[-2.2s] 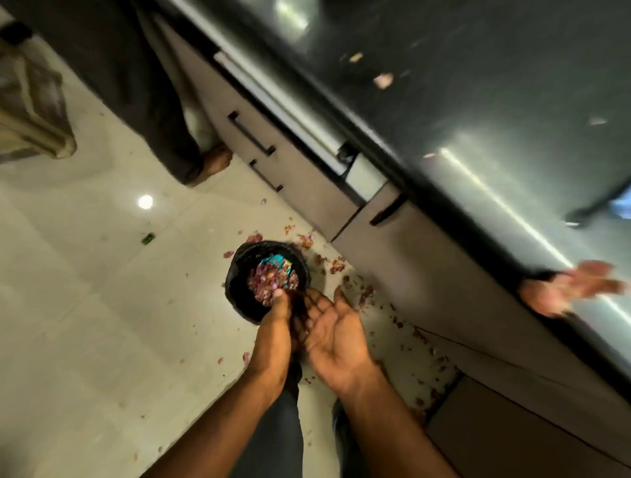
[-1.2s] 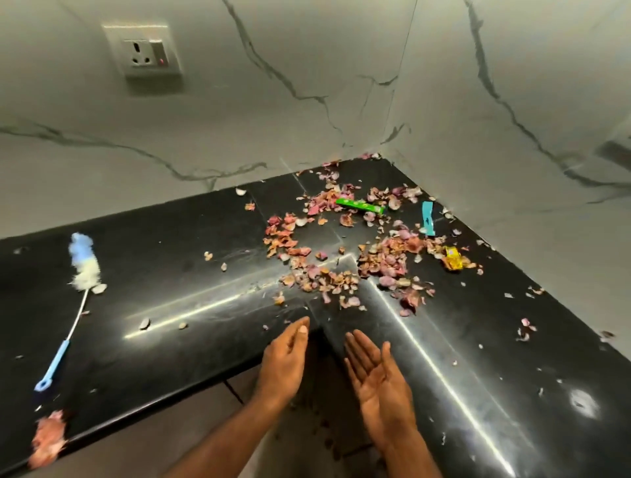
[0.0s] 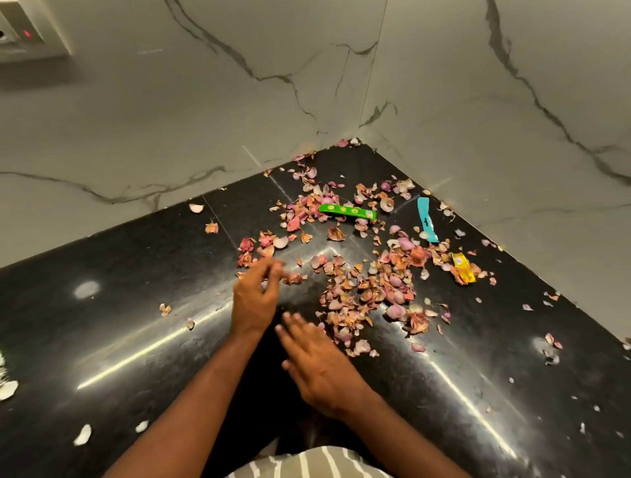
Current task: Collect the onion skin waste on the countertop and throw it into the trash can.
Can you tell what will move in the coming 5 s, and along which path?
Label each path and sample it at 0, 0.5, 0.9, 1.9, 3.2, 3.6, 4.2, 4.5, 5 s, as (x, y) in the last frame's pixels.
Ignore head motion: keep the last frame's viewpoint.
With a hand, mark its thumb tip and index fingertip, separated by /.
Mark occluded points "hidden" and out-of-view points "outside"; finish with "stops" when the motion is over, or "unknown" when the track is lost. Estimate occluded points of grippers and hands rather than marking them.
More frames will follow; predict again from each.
pile of pink onion skins: (365, 286) (391, 270) (381, 273) (391, 280) (385, 275) stops
left hand: (281, 268)/(286, 263) (207, 292)/(160, 292) (298, 266)/(304, 250) (259, 280)/(264, 271) (261, 282)/(265, 277) stops
right hand: (287, 360)/(282, 324) (350, 293)/(357, 271) (333, 297)/(340, 274) (350, 327)/(340, 298) (353, 329)/(354, 326) (373, 303)/(374, 289) (343, 319)/(335, 312) (349, 316)/(350, 304) (341, 322)/(347, 325)

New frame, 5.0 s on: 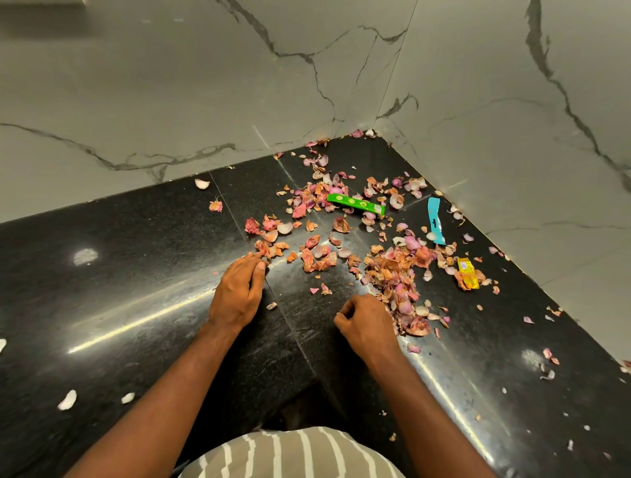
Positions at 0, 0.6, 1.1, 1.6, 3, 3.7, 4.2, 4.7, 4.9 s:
pile of pink onion skins: (392, 274) (392, 274) (392, 274) (392, 274) (392, 274) (392, 274) (387, 267) stops
left hand: (261, 266)/(265, 261) (260, 265)/(264, 258) (270, 259)/(289, 260) (221, 248)/(260, 253) (219, 249)/(260, 255) (264, 245)/(226, 227) (305, 260)/(309, 242) (252, 210)/(220, 199) (302, 229)/(301, 222)
right hand: (339, 315)/(344, 319) (369, 290)/(369, 275) (282, 339)/(271, 314) (295, 313)/(291, 299) (266, 330)/(254, 314) (323, 297)/(319, 268) (334, 283)/(344, 255) stops

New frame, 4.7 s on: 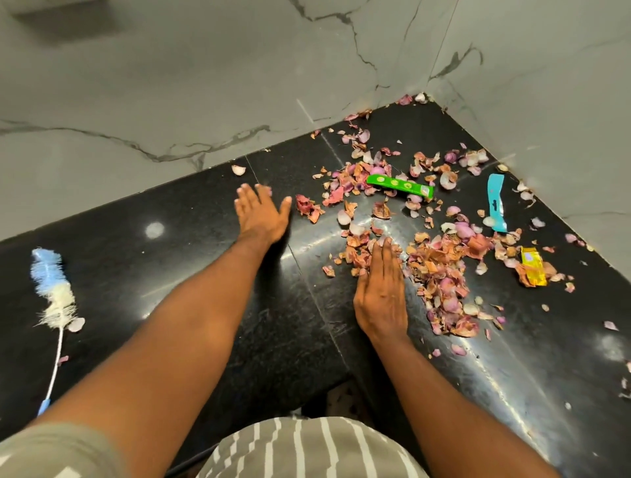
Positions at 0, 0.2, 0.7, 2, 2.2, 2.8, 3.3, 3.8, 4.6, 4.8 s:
pile of pink onion skins: (424, 261) (425, 262) (433, 262) (433, 262) (433, 262) (433, 262) (433, 262) (416, 226) (425, 250) (421, 244)
left hand: (287, 197)/(256, 185) (337, 218)/(337, 209) (250, 181)/(218, 171) (331, 226)/(328, 215) (334, 220)/(330, 222) (325, 212)/(328, 223) (288, 192)/(310, 200) (344, 217)/(350, 218) (351, 229)/(347, 199) (352, 226)/(347, 197)
right hand: (367, 272)/(382, 245) (369, 272)/(384, 244) (367, 269)/(382, 244) (375, 267)/(391, 242) (386, 273)/(392, 248) (385, 271)/(386, 271) (292, 293)/(296, 262) (402, 246)/(398, 232) (455, 290)/(498, 298) (436, 268)/(477, 272)

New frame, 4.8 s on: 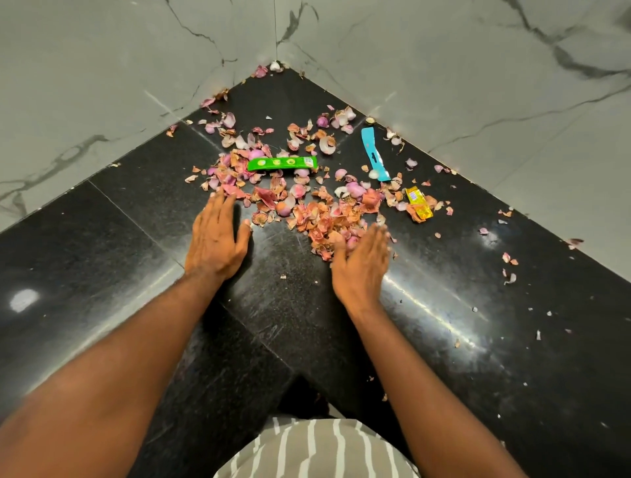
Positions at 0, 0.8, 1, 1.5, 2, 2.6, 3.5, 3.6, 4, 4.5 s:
pile of pink onion skins: (320, 217) (307, 222) (307, 222) (306, 220) (306, 220) (307, 225) (303, 220) stops
right hand: (342, 236)/(377, 225) (366, 224)/(370, 212) (367, 233)/(361, 208) (328, 239)/(356, 221) (332, 242)/(358, 225) (344, 244)/(339, 226) (345, 277)/(351, 289) (349, 298)/(354, 299) (352, 297)/(353, 295) (346, 248)/(334, 227)

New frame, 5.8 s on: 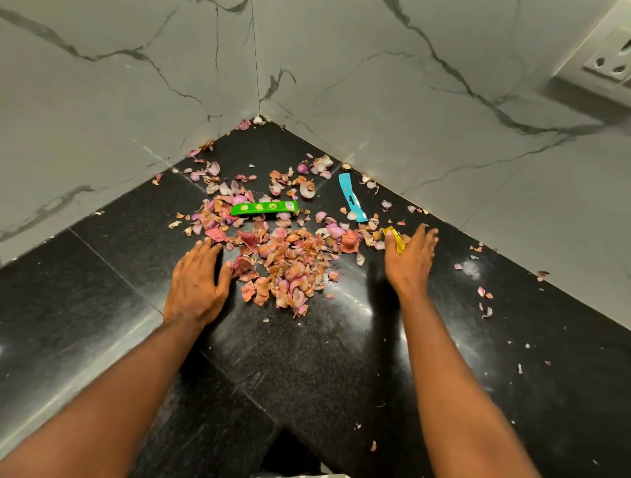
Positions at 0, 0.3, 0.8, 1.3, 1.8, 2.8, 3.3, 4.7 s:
yellow wrapper: (395, 239) (337, 230) (324, 246) stops
left hand: (229, 264)/(217, 245) (228, 264)/(216, 244) (228, 264)/(217, 245) (225, 262)/(219, 245) (268, 261)/(258, 259) (278, 275)/(267, 259) stops
right hand: (390, 233)/(423, 227) (321, 246)/(325, 232) (346, 268)/(343, 264) (440, 280)/(467, 275) (498, 315)/(508, 300) (385, 337)/(391, 308) (366, 341)/(381, 313) (361, 330)/(358, 310)

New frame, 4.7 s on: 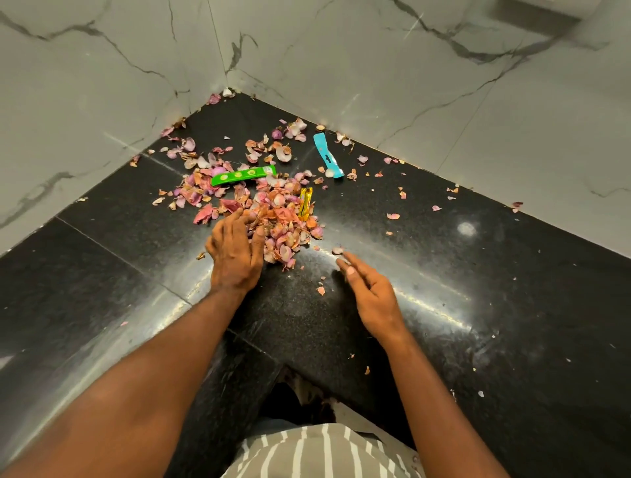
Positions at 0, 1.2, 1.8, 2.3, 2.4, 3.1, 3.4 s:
right hand: (345, 271)/(342, 255) (343, 233)/(329, 241) (328, 225)/(315, 241) (337, 350)/(335, 353) (340, 306)/(332, 290) (358, 338)/(355, 353) (364, 262)/(359, 253)

